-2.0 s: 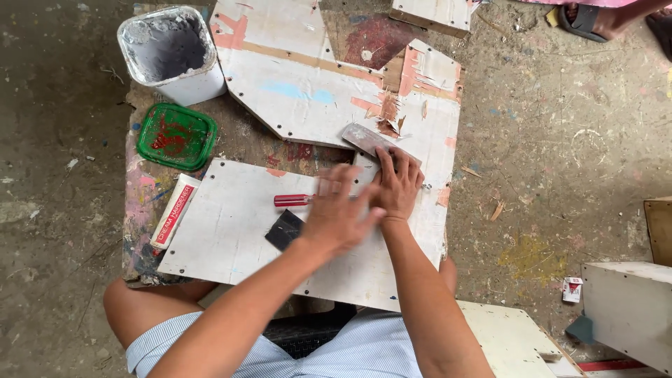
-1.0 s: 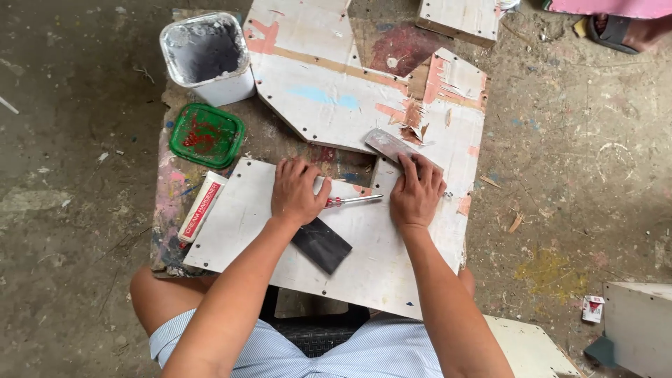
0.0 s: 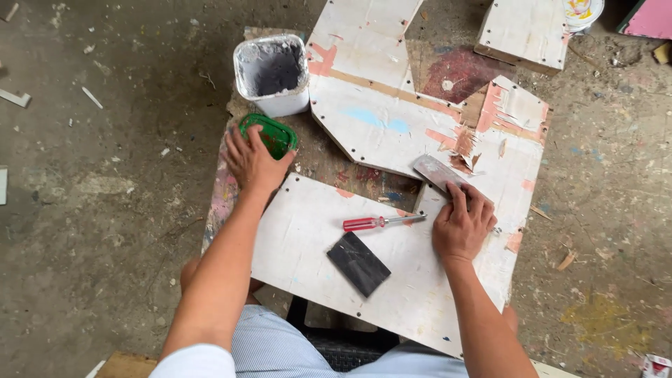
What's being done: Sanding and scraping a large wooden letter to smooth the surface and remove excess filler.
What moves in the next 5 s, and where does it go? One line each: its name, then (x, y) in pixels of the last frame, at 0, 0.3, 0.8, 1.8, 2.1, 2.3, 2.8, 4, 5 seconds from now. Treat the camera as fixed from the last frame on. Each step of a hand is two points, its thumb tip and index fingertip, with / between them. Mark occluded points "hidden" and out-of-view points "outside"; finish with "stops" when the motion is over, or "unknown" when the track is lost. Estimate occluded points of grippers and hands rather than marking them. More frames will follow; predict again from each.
green plastic lid: (268, 138) (266, 138) (230, 92) (272, 54) (261, 64) (252, 72) (244, 75) stops
white plastic filler tub: (273, 77) (273, 77) (273, 77) (279, 83) (266, 87) (257, 91) (251, 91) stops
long metal scraper with hook: (449, 185) (449, 185) (449, 185) (449, 185) (449, 185) (449, 185) (449, 185) (515, 175) (481, 197)
left hand: (293, 156)/(260, 131) (293, 152)/(253, 122) (259, 85)/(202, 62) (309, 75)/(266, 24) (290, 92)/(262, 34) (288, 93)/(253, 38) (374, 197)/(368, 172) (376, 232)/(382, 206) (376, 232)/(382, 206)
right hand: (452, 204)/(448, 189) (451, 205)/(448, 189) (452, 205)/(448, 189) (452, 205)/(450, 183) (453, 205)/(450, 184) (454, 205)/(450, 183) (452, 204)/(448, 188) (516, 187)/(522, 167) (482, 205)/(478, 196)

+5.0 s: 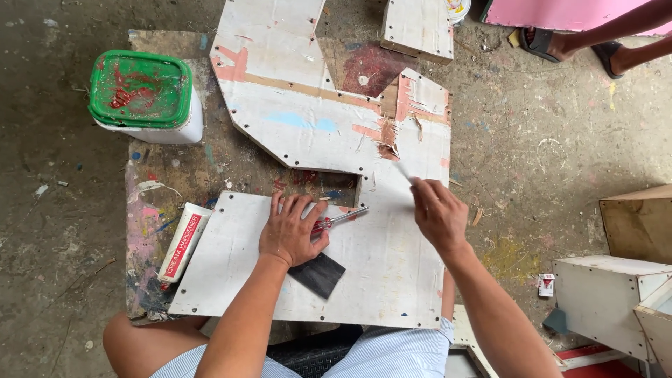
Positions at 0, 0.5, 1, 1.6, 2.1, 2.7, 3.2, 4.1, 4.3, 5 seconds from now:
long metal scraper with hook: (412, 182) (393, 177) (388, 162) (446, 153) (398, 183) (399, 173) (405, 154) (388, 187) (387, 186) (420, 186)
right hand: (413, 189)/(409, 181) (392, 184)/(390, 169) (386, 172)/(390, 158) (456, 146)/(450, 146) (405, 193)/(394, 177) (400, 186)/(392, 171) (403, 166)/(400, 152) (397, 185)/(400, 175) (385, 192)/(399, 174) (422, 179)/(427, 173)

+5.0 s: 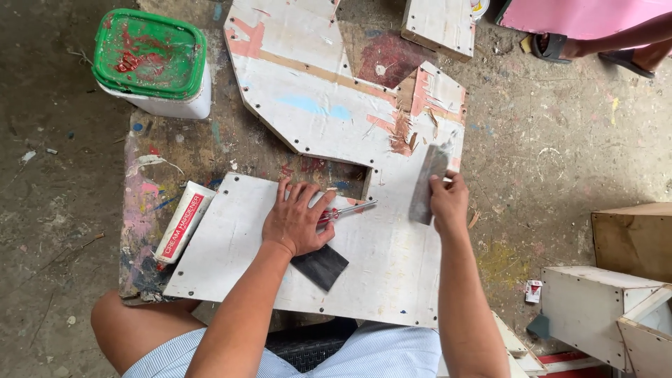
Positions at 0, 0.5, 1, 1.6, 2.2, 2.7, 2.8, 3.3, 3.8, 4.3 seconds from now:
long metal scraper with hook: (429, 184) (404, 181) (439, 165) (405, 159) (454, 165) (408, 181) (408, 181) (408, 184) (410, 173) (416, 171)
right hand: (432, 177)/(437, 172) (411, 163)/(433, 153) (442, 157)/(461, 139) (400, 169)/(394, 154) (467, 164)/(469, 148) (401, 191)/(407, 173) (407, 194)/(417, 177) (399, 197)/(416, 166) (413, 186)/(415, 165) (417, 182)/(416, 164)

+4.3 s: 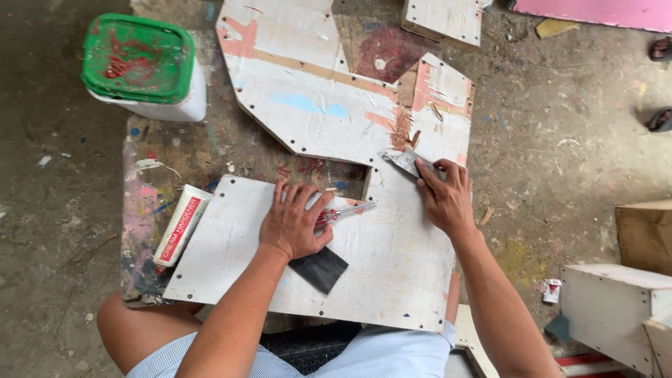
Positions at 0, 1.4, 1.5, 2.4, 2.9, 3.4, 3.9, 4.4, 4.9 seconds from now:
long metal scraper with hook: (418, 170) (440, 115) (430, 120) (430, 140) (413, 147) (412, 149) (399, 166) (391, 148) (391, 150)
right hand: (419, 182)/(418, 163) (449, 111)/(451, 102) (435, 121)/(438, 107) (431, 140)/(437, 126) (414, 138)/(424, 128) (412, 141)/(416, 127) (405, 177)/(393, 167) (399, 161)/(389, 152) (400, 153)/(394, 153)

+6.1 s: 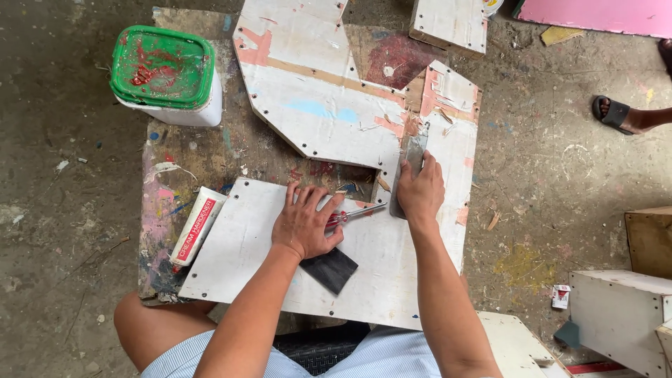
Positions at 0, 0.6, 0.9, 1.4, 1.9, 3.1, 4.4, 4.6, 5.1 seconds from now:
long metal scraper with hook: (408, 176) (435, 150) (421, 155) (405, 127) (417, 142) (447, 130) (537, 169) (446, 187) (420, 182)
left hand: (338, 229)/(339, 199) (338, 229)/(339, 199) (338, 228)/(340, 198) (338, 227)/(340, 199) (338, 228)/(339, 199) (339, 229)/(341, 199) (337, 223)/(334, 210) (330, 217)/(327, 209) (470, 264)/(477, 236)
right hand: (406, 162)/(425, 154) (444, 136)/(455, 122) (425, 142)/(429, 128) (411, 127)/(407, 110) (419, 142)/(421, 125) (449, 135)/(450, 131) (538, 162)/(541, 162) (456, 180)/(456, 175) (425, 183)/(433, 177)

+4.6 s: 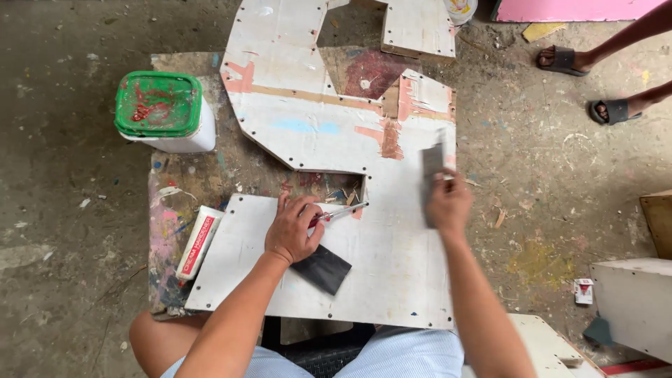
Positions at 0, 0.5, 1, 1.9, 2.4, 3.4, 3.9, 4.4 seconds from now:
long metal scraper with hook: (434, 185) (408, 183) (410, 185) (441, 236) (433, 255) (392, 254) (376, 268) (376, 268)
red-handled screwdriver: (330, 216) hidden hidden (254, 212) (222, 224) (258, 190) (289, 194) (287, 191)
red and white cream hardener tube: (200, 244) (200, 244) (200, 244) (200, 244) (203, 234) (187, 203) stops
large white wooden letter: (387, 175) (387, 175) (387, 175) (385, 176) (382, 193) stops
left hand: (321, 223)/(319, 216) (429, 243)/(437, 218) outside/(602, 364) (253, 220)/(249, 223) (222, 241)/(212, 241) (262, 206)/(249, 203) (284, 204)/(277, 195) (285, 201)/(277, 194)
right hand: (440, 178)/(441, 172) (411, 183)/(419, 177) (413, 183)/(419, 178) (450, 225)/(443, 224) (436, 244)/(441, 231) (395, 248)/(401, 244) (402, 159)/(428, 144) (416, 148)/(420, 138)

